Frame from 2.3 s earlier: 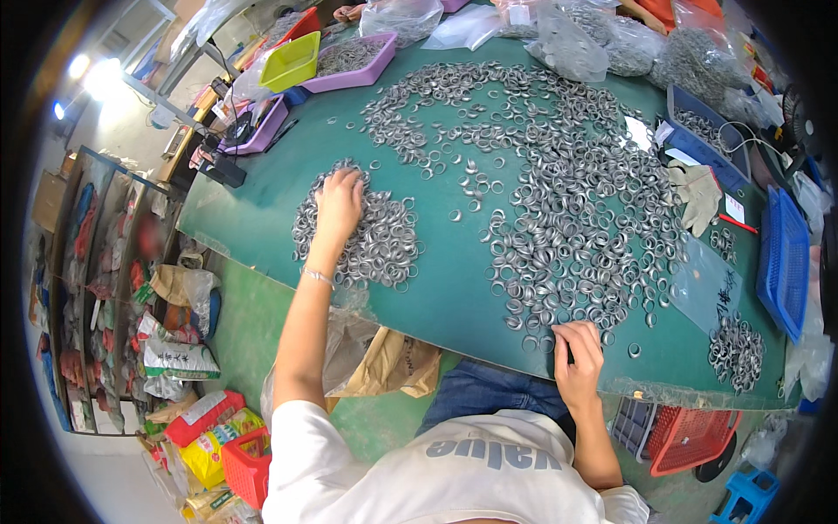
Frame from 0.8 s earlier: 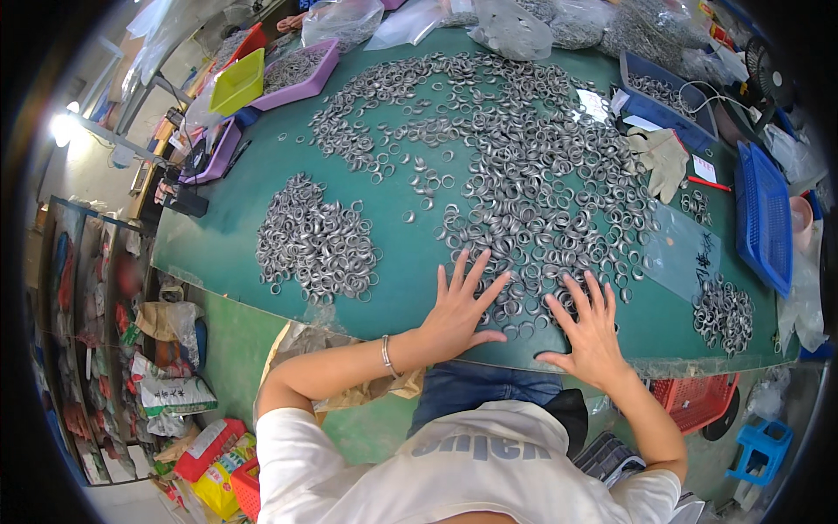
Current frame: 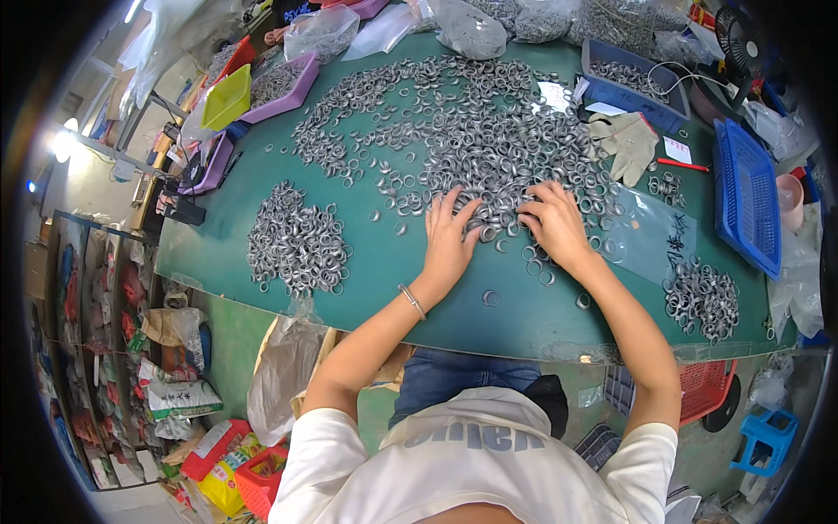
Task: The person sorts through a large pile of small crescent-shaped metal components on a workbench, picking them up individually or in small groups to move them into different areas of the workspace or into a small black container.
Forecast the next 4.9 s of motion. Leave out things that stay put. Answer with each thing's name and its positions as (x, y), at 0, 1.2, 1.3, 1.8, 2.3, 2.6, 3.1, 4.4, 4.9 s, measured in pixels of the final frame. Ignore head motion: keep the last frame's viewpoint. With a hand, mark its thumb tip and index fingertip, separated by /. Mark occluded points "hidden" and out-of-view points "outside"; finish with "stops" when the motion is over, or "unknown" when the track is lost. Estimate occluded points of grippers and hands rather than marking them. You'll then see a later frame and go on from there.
first handful of metal rings: hidden hidden hidden hidden hidden (497, 350) (510, 337) (501, 333) (502, 331)
left hand: (477, 232)/(478, 201) (545, 505)/(606, 486) outside outside (513, 321)/(528, 312) (516, 324)/(527, 345) (518, 317)/(533, 321) (513, 296)/(531, 300) (514, 299)/(533, 305)
right hand: (525, 220)/(523, 212) (560, 269)/(558, 261) (561, 275)/(559, 264) (568, 296)/(572, 278) (545, 319)/(549, 305) (552, 302)/(562, 297) (537, 312)/(541, 309) (547, 285)/(550, 284) (546, 284)/(550, 277)

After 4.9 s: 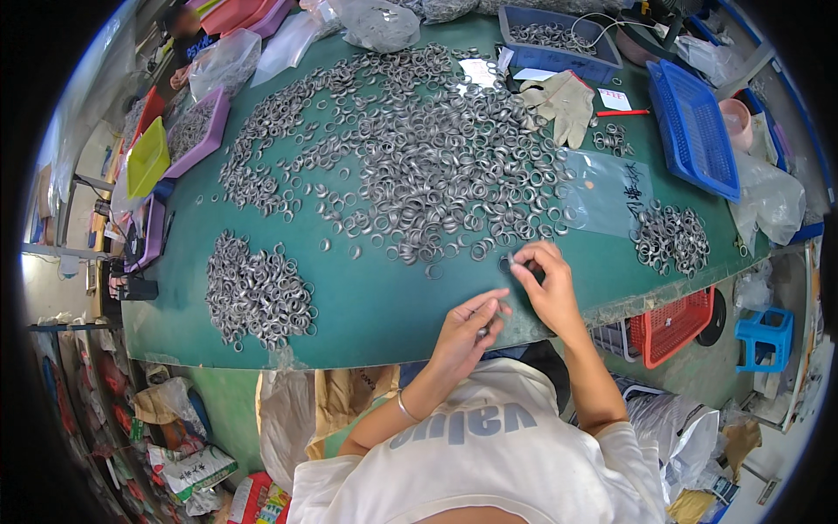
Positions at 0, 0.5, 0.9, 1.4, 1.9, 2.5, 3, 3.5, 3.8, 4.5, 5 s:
first handful of metal rings: (484, 327) (487, 326) (489, 316) (489, 313) (487, 321) (492, 316) (494, 316) (501, 315) (494, 312) (496, 307) (500, 316)
left hand: (488, 294)/(507, 292) (494, 304)/(509, 298) (495, 296)/(508, 293) (486, 284)/(506, 290) (486, 286)/(509, 290) (502, 299)/(514, 288) (491, 289)/(513, 292) (496, 292)/(514, 289) (497, 297)/(506, 287) (475, 281)/(509, 271) (493, 289)/(517, 287)
right hand: (514, 269)/(517, 262) (525, 236)/(527, 228) (512, 276)/(512, 275) (514, 278)/(513, 276) (517, 262)/(522, 260) (542, 236)/(547, 229) (545, 258)/(548, 249) (525, 299)/(523, 289) (542, 299)/(541, 282) (565, 265)/(568, 259) (526, 299)/(530, 291)

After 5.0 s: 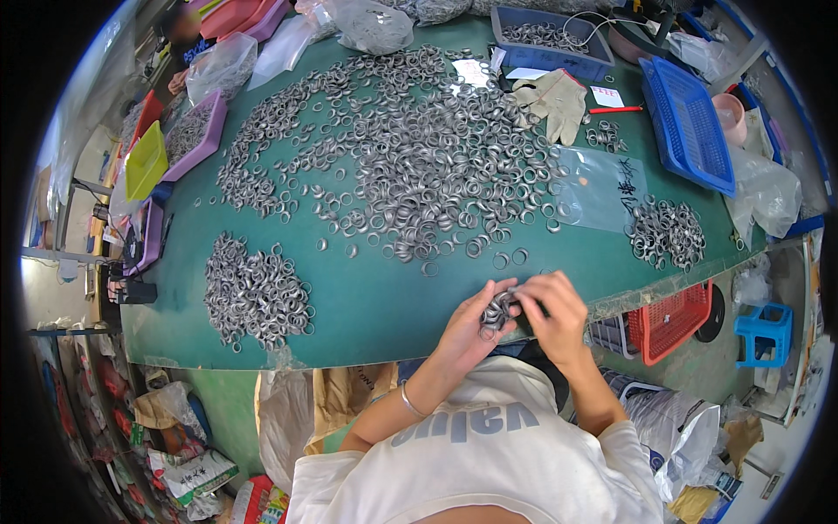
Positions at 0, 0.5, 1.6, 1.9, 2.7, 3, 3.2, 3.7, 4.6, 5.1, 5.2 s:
first handful of metal rings: (496, 312) (492, 312) (489, 319) (493, 317) (488, 312) (485, 314) (483, 315) (435, 319) hidden hidden hidden
silver metal ring: (520, 255) (520, 255) (527, 263) (517, 282) hidden hidden hidden hidden hidden hidden hidden
silver metal ring: (500, 261) (500, 261) (500, 261) (500, 261) (499, 291) hidden hidden hidden hidden hidden hidden
left hand: (488, 285)/(512, 283) (499, 289)/(502, 282) (494, 292)/(506, 282) (494, 290)/(510, 290) (488, 297)/(497, 283) (490, 303)/(497, 284) (488, 304)/(498, 284) (442, 299)/(448, 284) (317, 290)/(310, 279) (329, 292)/(319, 278) (330, 293)/(321, 280)
right hand: (522, 294)/(525, 287) (554, 283)/(553, 269) (533, 263)/(534, 255) (517, 284)/(522, 272) (505, 293)/(503, 282) (507, 301)/(500, 287) (512, 305)/(503, 292) (485, 257)/(481, 220) (499, 266)/(501, 251) (503, 263)/(509, 246) (498, 255)/(506, 240)

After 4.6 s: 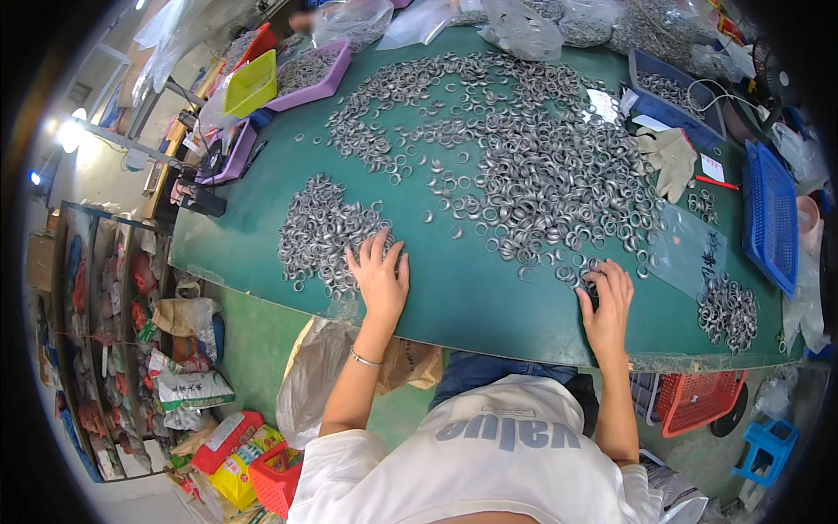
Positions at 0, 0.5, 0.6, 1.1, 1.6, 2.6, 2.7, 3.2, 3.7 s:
second handful of metal rings: hidden hidden hidden hidden (545, 336) (552, 357) (552, 353) (544, 358) (558, 352)
left hand: (403, 258)/(399, 246) (415, 265)/(409, 248) (415, 265)/(410, 251) (502, 312)/(504, 293) (543, 322)/(558, 313) (559, 342)/(574, 338) (561, 338)/(576, 332) (562, 338)/(579, 334) (569, 330)/(580, 323)
right hand: (583, 292)/(589, 279) (588, 291)/(599, 277) (586, 282)/(598, 270) (582, 274)/(590, 264) (566, 332)/(575, 319) (613, 300)/(615, 292) (598, 315)/(600, 308) (606, 317)/(613, 313) (593, 334)/(592, 336)

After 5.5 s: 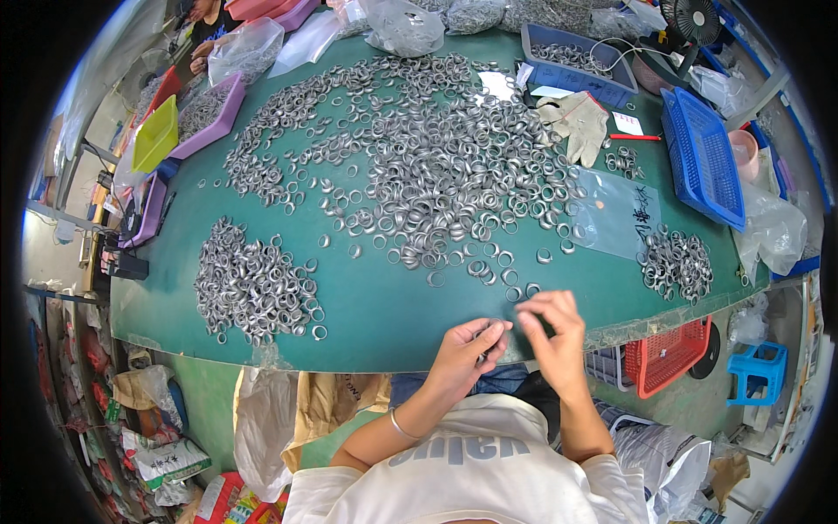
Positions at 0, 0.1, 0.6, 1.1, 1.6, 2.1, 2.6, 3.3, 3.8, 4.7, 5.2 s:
second handful of metal rings: (487, 350) (483, 353) (495, 348) (484, 351) (488, 346) (481, 343) (479, 345) (478, 342) (478, 345) (466, 334) (472, 329)
silver metal ring: (543, 257) (543, 257) (543, 257) (541, 270) (502, 323) hidden hidden hidden hidden hidden hidden
silver metal ring: (513, 293) (513, 293) (513, 293) (513, 293) (513, 293) (520, 293) (497, 319) hidden hidden hidden hidden
silver metal ring: (509, 276) (509, 276) (509, 276) (509, 276) (509, 276) (509, 276) (509, 276) (514, 293) hidden hidden hidden
left hand: (497, 326)/(510, 322) (497, 334)/(509, 327) (496, 325)/(512, 317) (491, 327)/(504, 319) (492, 322)/(502, 324) (486, 321)/(489, 343) (485, 311)/(496, 327) (484, 308)/(501, 308) (485, 317)/(498, 313) (457, 302)/(476, 311) (459, 296)/(492, 296)
right hand: (522, 317)/(525, 308) (532, 302)/(540, 287) (512, 332)/(515, 319) (537, 283)/(541, 271) (513, 327)/(515, 316) (523, 292)/(527, 286) (503, 322)/(503, 311) (515, 293)/(514, 284) (509, 268)/(518, 260) (511, 267)/(508, 264) (498, 314)/(493, 311)

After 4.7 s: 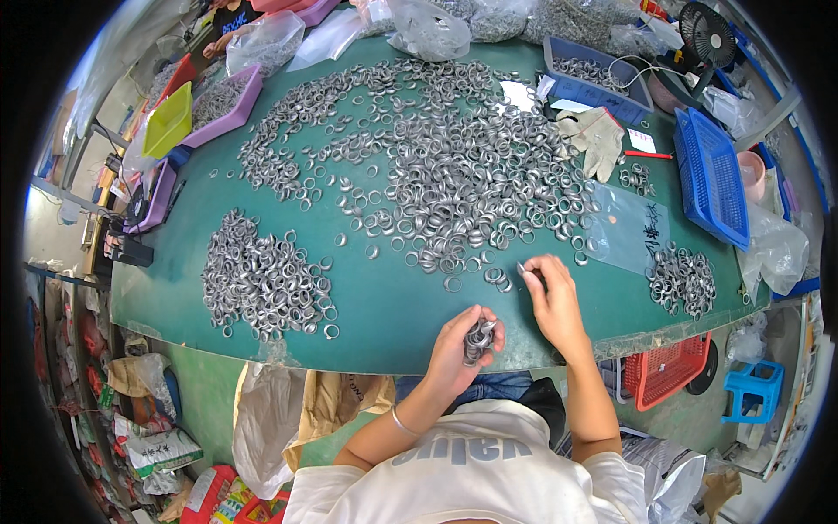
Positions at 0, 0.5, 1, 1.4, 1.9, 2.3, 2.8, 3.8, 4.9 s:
second handful of metal rings: (479, 339) (485, 335) (487, 341) (408, 321) (256, 263) hidden hidden hidden hidden
small bunch of metal rings: hidden hidden hidden hidden hidden hidden hidden (479, 349) (476, 329)
left hand: (473, 308)/(491, 317) (474, 302)/(506, 303) (488, 312)/(508, 307) (404, 294)/(419, 298) (276, 255)/(270, 248) (274, 258)/(260, 246) (429, 340)/(423, 310) (473, 334)/(495, 335) (472, 323)/(486, 308)
right hand: (526, 276)/(523, 273) (513, 322)/(509, 318) (510, 338)/(505, 326) (515, 327)/(512, 323) (511, 324)/(509, 320) (518, 321)/(516, 317) (502, 292)/(504, 284) (507, 306)/(507, 291) (488, 316)/(486, 297)

